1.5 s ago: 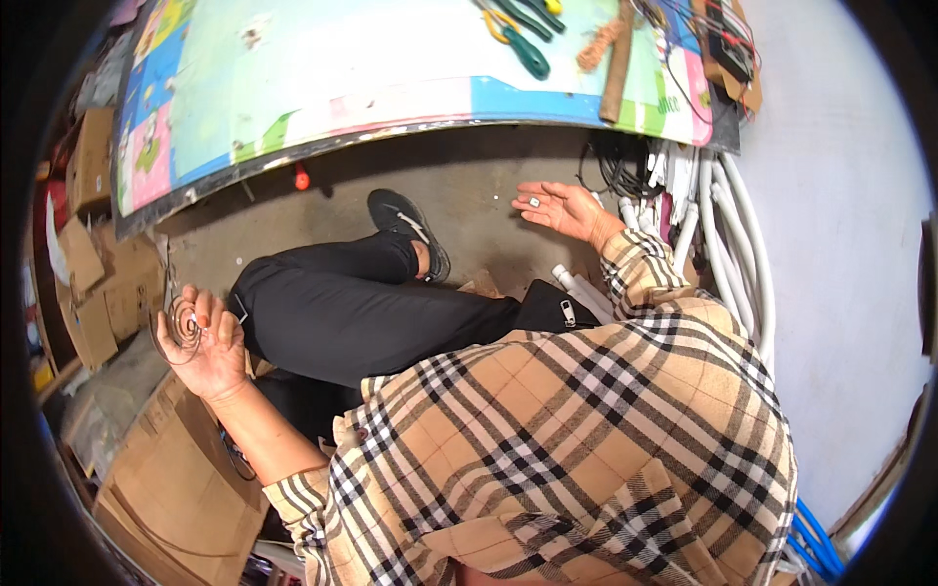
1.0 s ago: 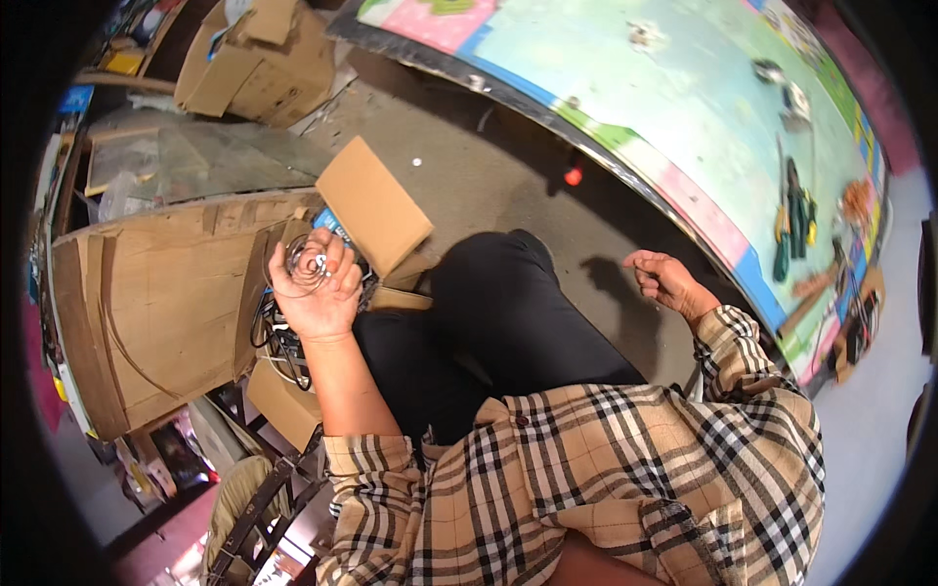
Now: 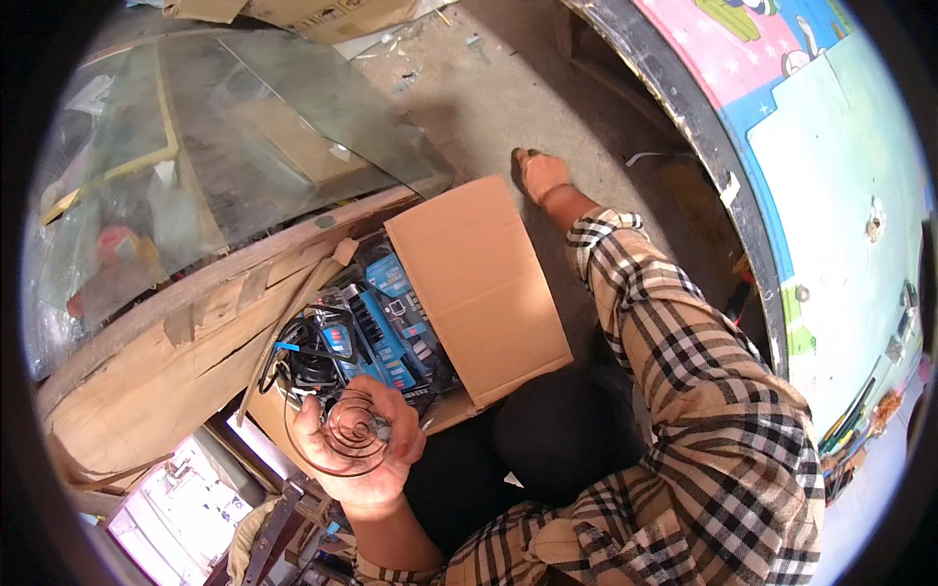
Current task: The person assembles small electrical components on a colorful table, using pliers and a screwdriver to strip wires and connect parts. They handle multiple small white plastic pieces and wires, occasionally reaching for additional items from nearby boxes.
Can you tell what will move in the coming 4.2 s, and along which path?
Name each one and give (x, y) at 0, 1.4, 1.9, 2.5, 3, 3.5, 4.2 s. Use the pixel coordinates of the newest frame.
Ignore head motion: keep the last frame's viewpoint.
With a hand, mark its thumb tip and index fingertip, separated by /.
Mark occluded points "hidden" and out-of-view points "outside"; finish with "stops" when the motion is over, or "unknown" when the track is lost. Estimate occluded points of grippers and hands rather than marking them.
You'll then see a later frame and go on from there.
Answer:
coiled copper wire with small parts: (353, 428) (372, 328) (367, 338) (388, 338) (351, 309) (301, 302) hidden
left hand: (291, 394)/(375, 411) (321, 301)/(371, 277) (315, 302)/(362, 310) (343, 291)/(374, 328) (318, 273)/(343, 295) (278, 254)/(286, 288) unknown
right hand: (521, 167)/(524, 162) (369, 246)/(336, 252) (459, 218)/(401, 225) (418, 255)/(409, 287) (401, 290)/(409, 297) (390, 162)/(366, 184) unknown

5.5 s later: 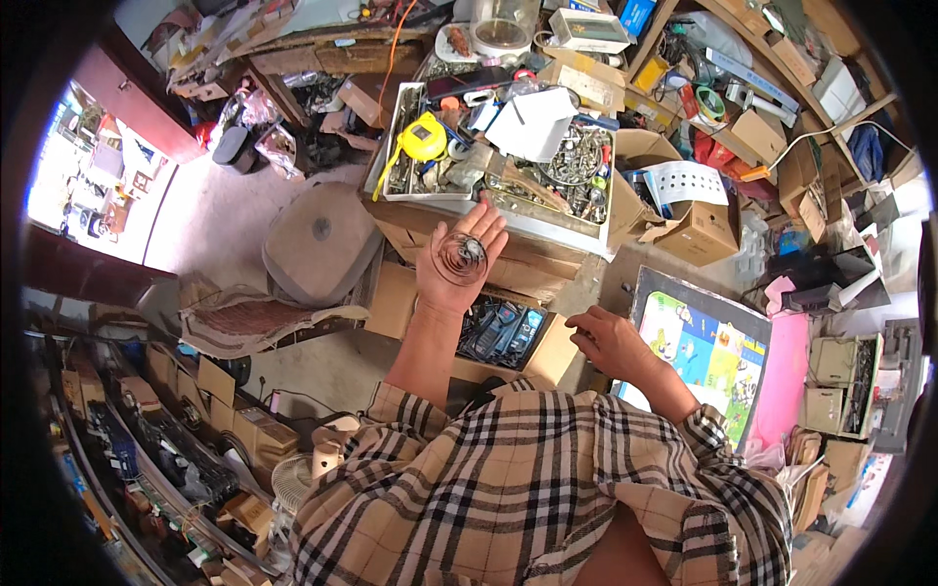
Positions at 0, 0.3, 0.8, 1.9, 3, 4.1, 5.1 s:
coiled copper wire with small parts: (460, 256) (469, 253) (484, 290) (559, 308) (567, 313) hidden (441, 429)
left hand: (442, 222)/(484, 207) (452, 219)/(495, 201) (483, 254)/(489, 274) (569, 280)/(602, 290) (574, 289)/(591, 298) (552, 390)/(562, 358) (440, 392)/(444, 416)
right hand: (577, 338)/(573, 325) (581, 341)/(580, 330) (579, 355)/(578, 342) (572, 336)/(585, 297) (584, 334)/(584, 307) (531, 394)/(524, 366) (516, 350)/(510, 342)

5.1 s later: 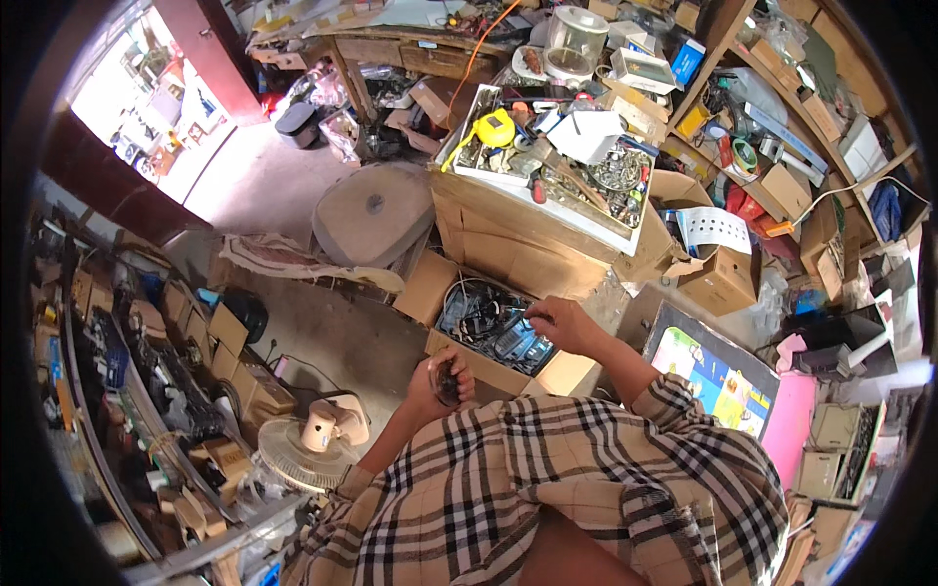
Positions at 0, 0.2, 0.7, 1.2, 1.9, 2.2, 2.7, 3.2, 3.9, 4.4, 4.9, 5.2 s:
coiled copper wire with small parts: (446, 384) (377, 367) (319, 338) (316, 351) (326, 334) (329, 336) (327, 341) (330, 335) (334, 333) (339, 340) (343, 341) (341, 349)
left hand: (454, 347)/(452, 371) (380, 332)/(385, 355) (326, 302)/(324, 327) (323, 314)/(321, 342) (337, 297)/(332, 324) (339, 298)/(334, 326) (335, 305)/(328, 331) (338, 301)/(333, 328) (341, 296)/(338, 325) (346, 302)/(342, 330) (352, 303)/(347, 334) (352, 314)/(346, 342)
right hand: (533, 325)/(529, 319) (479, 295)/(477, 291) (552, 144)/(552, 147) (605, 118)/(606, 114) (605, 96)/(605, 96) (606, 114)/(606, 116) (601, 125)/(609, 113) (615, 94)/(607, 92) (610, 97)/(606, 101) (601, 116)/(607, 120) (604, 124)/(603, 121) (620, 126)/(614, 130)

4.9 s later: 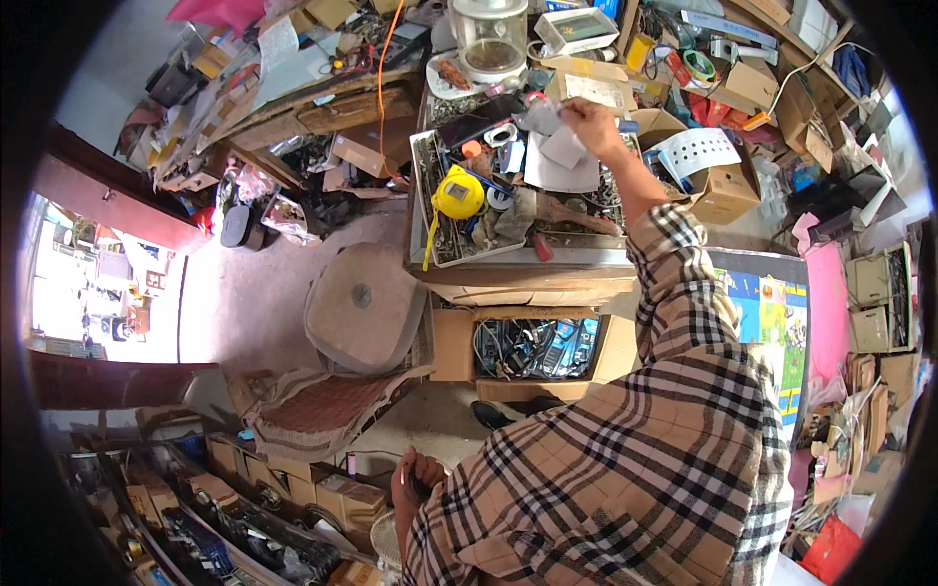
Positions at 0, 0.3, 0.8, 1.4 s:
coiled copper wire with small parts: (416, 485) (418, 490) (416, 506) (425, 513)
small clear plastic bag: (539, 117) (551, 117) (551, 115) (469, 90)
left hand: (403, 446)/(415, 476) (407, 453)/(419, 481) (398, 469)/(412, 497) (402, 481)/(416, 503)
right hand: (560, 116)/(557, 112) (576, 109)/(572, 116) (568, 107)/(565, 115) (485, 117)/(486, 117)

